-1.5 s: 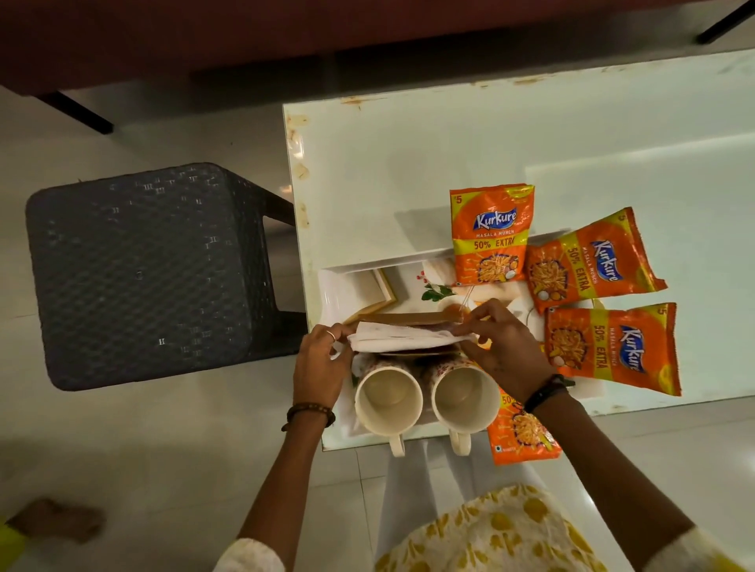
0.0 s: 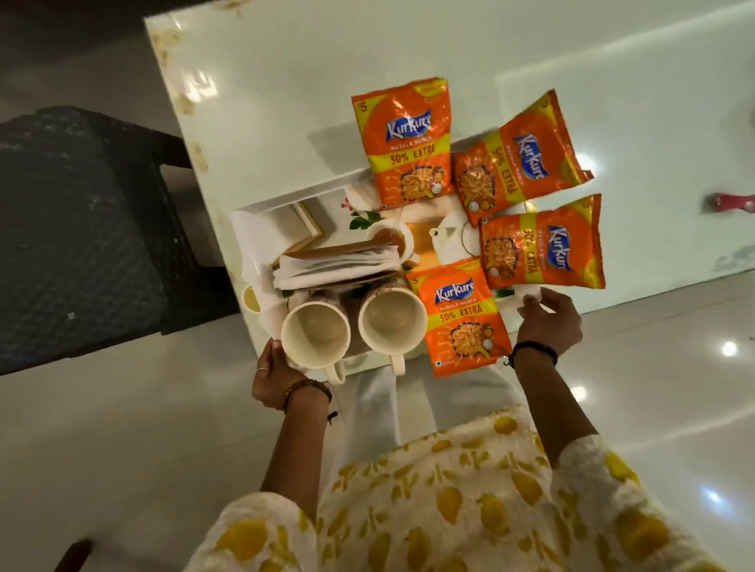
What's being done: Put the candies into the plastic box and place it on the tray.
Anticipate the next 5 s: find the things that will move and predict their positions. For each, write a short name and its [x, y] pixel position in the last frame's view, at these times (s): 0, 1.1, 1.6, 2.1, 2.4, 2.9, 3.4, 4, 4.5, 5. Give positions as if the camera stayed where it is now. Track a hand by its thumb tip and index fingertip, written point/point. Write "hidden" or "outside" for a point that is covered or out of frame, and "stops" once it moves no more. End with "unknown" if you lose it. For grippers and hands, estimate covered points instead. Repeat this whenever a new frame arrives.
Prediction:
white printed serving tray: [380, 265] [548, 87] [536, 104] [553, 100] [564, 96] stops
brown tissue holder with white tissues: [337, 264] [510, 72] [497, 86] [503, 91] stops
clear plastic box: hidden outside outside outside outside outside outside outside outside [737, 218]
red wrapped candy: [734, 203] [734, 203] [734, 203] [734, 203] [734, 203] [734, 203] [734, 203] [734, 203] [734, 203] outside
right hand: [527, 298]/[537, 294] [709, 125]/[714, 121] [685, 154]/[693, 154] [697, 153]/[703, 153] [749, 155]/[753, 145] outside outside outside outside outside

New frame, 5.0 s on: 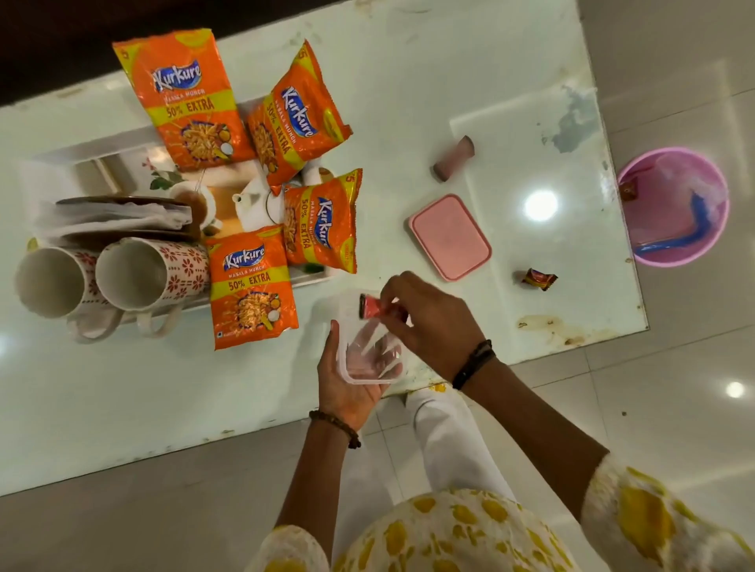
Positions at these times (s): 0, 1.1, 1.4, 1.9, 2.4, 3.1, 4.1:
pink plastic lid: [449, 237] [449, 237] [449, 237] [449, 237] [445, 233] [383, 309] [35, 260]
clear plastic box: [370, 340] [431, 277] [442, 283] [420, 289] [387, 313] [363, 314] [51, 292]
red wrapped candy: [377, 308] [427, 264] [439, 270] [415, 273] [379, 295] hidden hidden
dark red wrapped candy: [453, 158] [427, 249] [437, 255] [414, 258] [377, 280] hidden hidden
small brown, gold and blue wrapped candy: [539, 280] [531, 282] [529, 283] [432, 293] [395, 308] hidden hidden
left hand: [342, 318]/[385, 317] [415, 255]/[452, 264] [426, 262]/[463, 273] [403, 266]/[440, 270] [363, 298]/[402, 288] [354, 275]/[388, 274] outside
right hand: [379, 307]/[382, 303] [485, 249]/[478, 237] [544, 287]/[532, 273] [475, 249]/[462, 239] [458, 231]/[466, 193] [381, 302]/[376, 250] [17, 260]/[41, 210]

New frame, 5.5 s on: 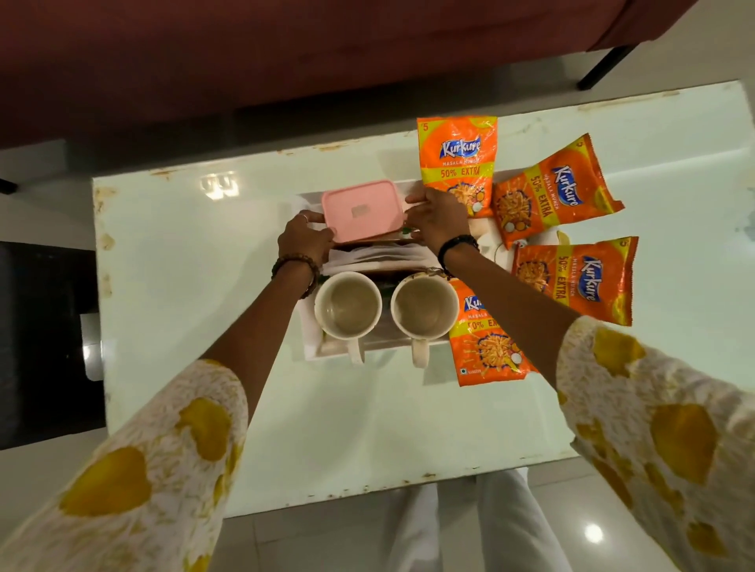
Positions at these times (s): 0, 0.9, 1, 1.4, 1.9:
white printed serving tray: [415, 262] [422, 260] [431, 265] [450, 272] [458, 276]
brown tissue holder with white tissues: [377, 256] [378, 258] [386, 264] [407, 270] [409, 270]
pink plastic lid: [363, 211] [363, 212] [372, 219] [394, 224] [395, 225]
clear plastic box: [365, 229] [364, 229] [373, 234] [395, 240] [398, 241]
left hand: [332, 229]/[324, 220] [313, 344]/[311, 333] [324, 354]/[319, 340] [344, 360]/[339, 345] [353, 385]/[333, 363]
right hand: [415, 217]/[409, 206] [564, 320]/[565, 320] [574, 321]/[575, 321] [596, 325]/[597, 325] [609, 360]/[623, 349]

